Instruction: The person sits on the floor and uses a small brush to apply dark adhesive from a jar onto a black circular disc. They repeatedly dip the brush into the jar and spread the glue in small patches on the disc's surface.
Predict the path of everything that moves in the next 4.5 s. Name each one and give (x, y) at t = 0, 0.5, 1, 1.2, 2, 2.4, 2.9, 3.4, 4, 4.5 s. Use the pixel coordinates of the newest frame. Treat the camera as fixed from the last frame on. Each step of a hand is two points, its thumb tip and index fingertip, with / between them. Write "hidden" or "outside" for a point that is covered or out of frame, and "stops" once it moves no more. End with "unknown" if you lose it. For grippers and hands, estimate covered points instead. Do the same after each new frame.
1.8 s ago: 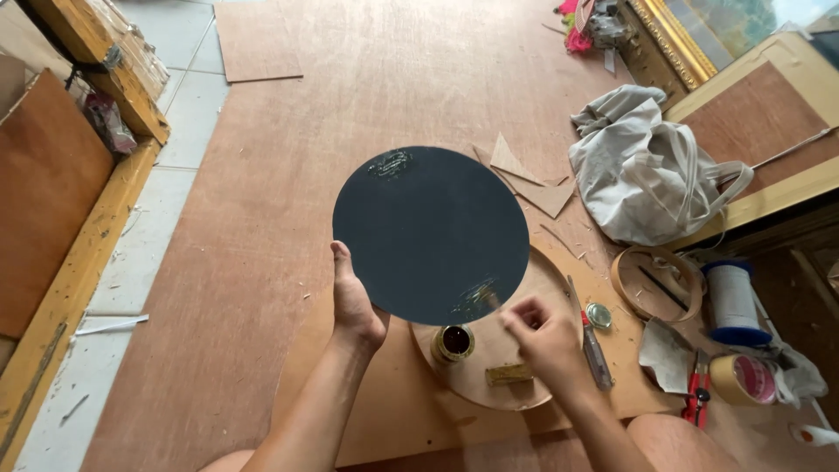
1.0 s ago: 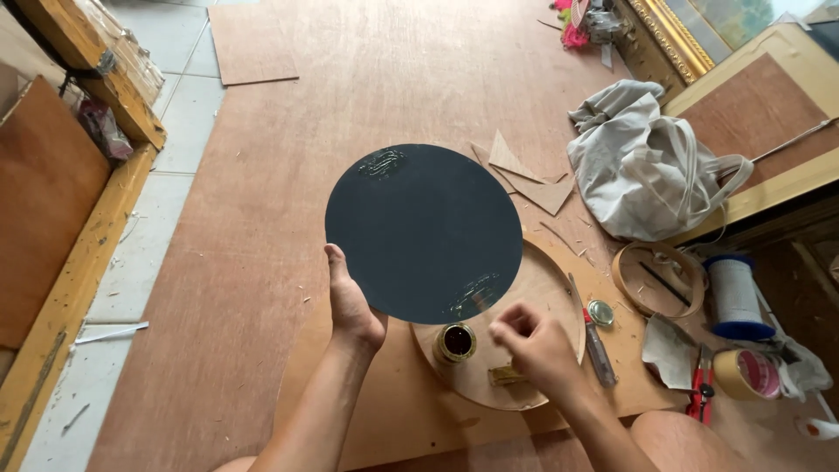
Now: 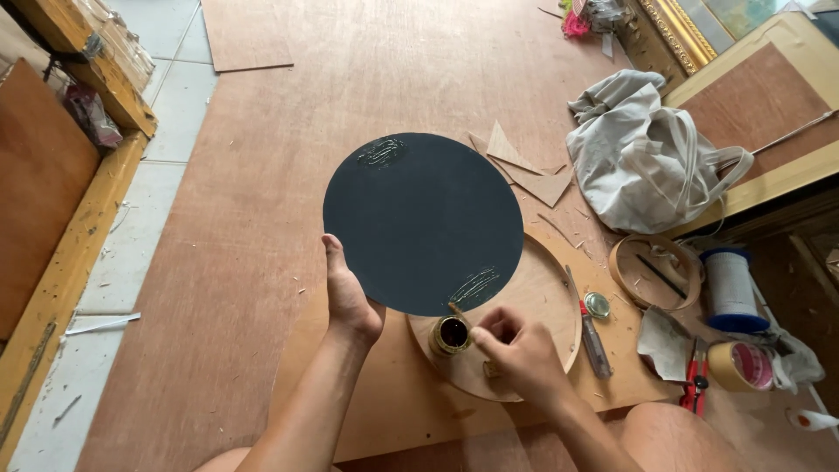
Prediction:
black circular disc: (423, 224) (418, 227) (403, 222) (406, 223) (413, 227) (415, 228) (415, 221) (419, 226) stops
small wooden glue brush: (461, 317) (523, 278) (475, 326) (464, 328) (547, 257) (550, 245) (485, 294) (489, 289) (487, 293) (468, 312)
left hand: (319, 234)/(367, 219) (314, 235)/(362, 219) (307, 233)/(346, 230) (308, 234)/(353, 222) (314, 236)/(346, 228) (317, 235)/(348, 225) (313, 233)/(351, 221) (316, 236)/(360, 220) stops
right hand: (474, 332)/(480, 340) (528, 292)/(530, 298) (490, 330)/(477, 322) (466, 335)/(461, 317) (577, 262)/(571, 251) (576, 261)/(575, 255) (498, 305)/(497, 315) (497, 308)/(498, 317) (494, 310)/(496, 317) (477, 325)/(481, 331)

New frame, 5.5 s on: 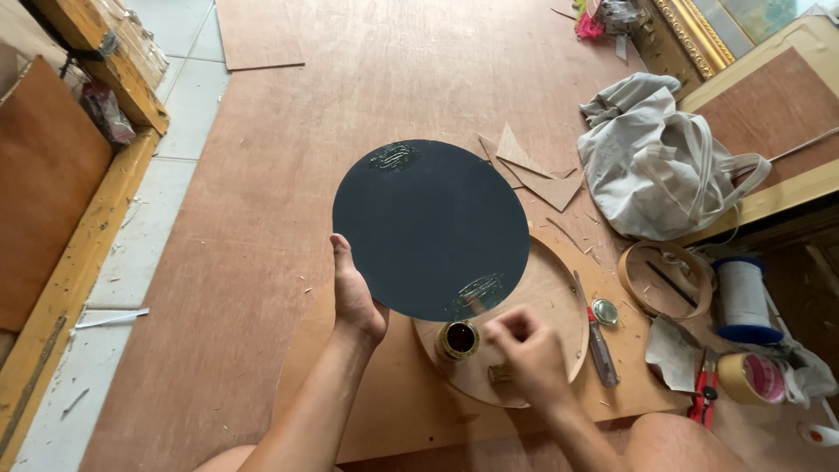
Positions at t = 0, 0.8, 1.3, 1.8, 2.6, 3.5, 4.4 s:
small wooden glue brush: (478, 311) (472, 309) (498, 300) (481, 304) (485, 317) (506, 297) (488, 307)
right hand: (483, 329)/(487, 336) (485, 322)/(487, 333) (505, 321)/(509, 330) (490, 317)/(494, 330) (492, 332)/(501, 341) (515, 315)/(522, 323) (492, 326)/(496, 332)

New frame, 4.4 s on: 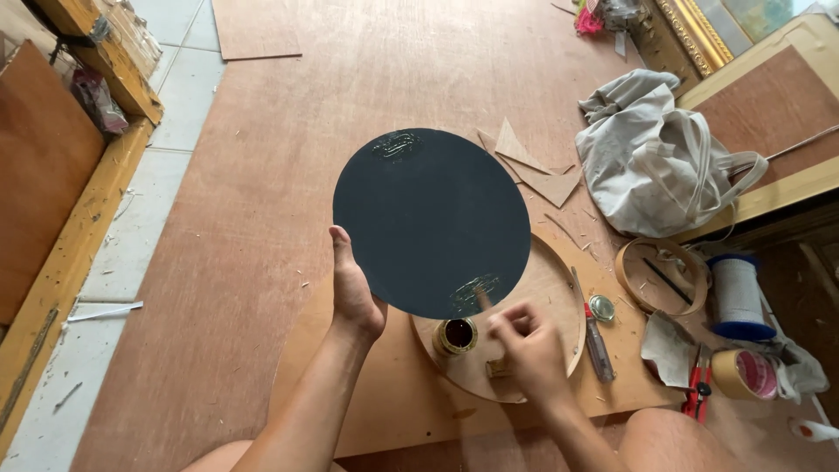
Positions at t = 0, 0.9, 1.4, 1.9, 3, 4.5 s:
black circular disc: (431, 223) (433, 223) (432, 223) (433, 223) (428, 219) (391, 207)
small wooden glue brush: (486, 303) (512, 285) (477, 316) (513, 295) (489, 294) (484, 322)
left hand: (325, 227)/(371, 209) (326, 228)/(372, 210) (325, 229)/(370, 211) (325, 228)/(372, 208) (321, 225)/(368, 209) (291, 236)/(330, 221)
right hand: (490, 321)/(494, 327) (518, 303)/(521, 314) (486, 330)/(488, 340) (515, 315)/(520, 327) (503, 307)/(503, 305) (502, 326)/(502, 300)

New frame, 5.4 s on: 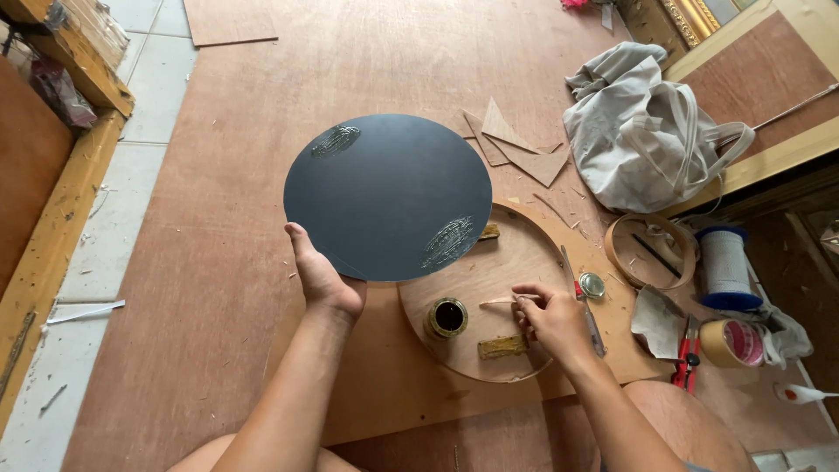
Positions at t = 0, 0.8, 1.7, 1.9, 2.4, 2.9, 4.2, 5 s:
black circular disc: (388, 197) (401, 207) (382, 197) (378, 194) (382, 193) (387, 195) (337, 216) (634, 298)
small jar of dark adhesive: (446, 319) (446, 319) (446, 319) (446, 319) (446, 319) (446, 319) (446, 319) (750, 349)
round metal jar lid: (591, 285) (591, 285) (481, 305) (451, 312) (447, 314) (445, 315) (450, 318) (767, 350)
left hand: (281, 226)/(329, 208) (295, 222)/(341, 211) (281, 229)/(325, 208) (278, 229)/(322, 209) (279, 227)/(327, 207) (284, 229)/(330, 207) (205, 272)/(278, 240) (529, 344)/(556, 300)
right hand: (522, 301)/(513, 292) (605, 300)/(607, 267) (484, 323)/(480, 287) (456, 333)/(460, 292) (445, 324)/(460, 277) (427, 320)/(429, 292) (448, 262)/(442, 258) (751, 354)/(797, 325)

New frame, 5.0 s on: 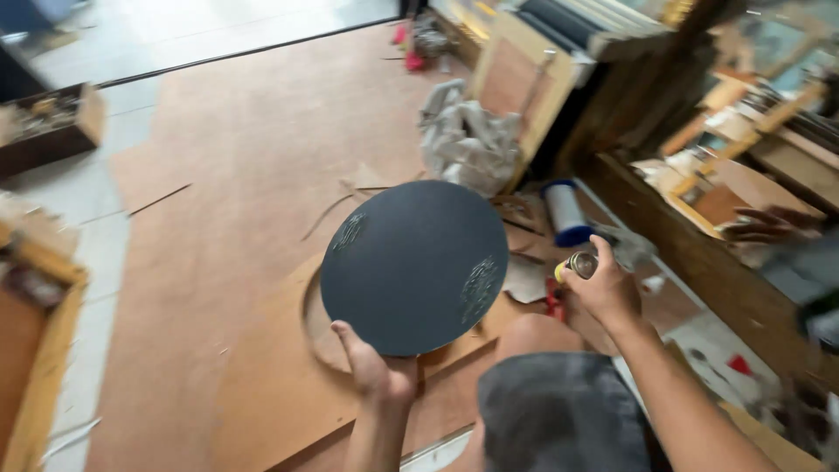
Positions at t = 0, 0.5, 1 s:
black circular disc: (414, 267) (582, 254) (522, 252)
left hand: (334, 325)/(370, 290) (505, 277)/(545, 261) (472, 291)/(502, 263)
right hand: (562, 273)/(594, 237) (630, 323)/(669, 283) (634, 304)/(626, 269)

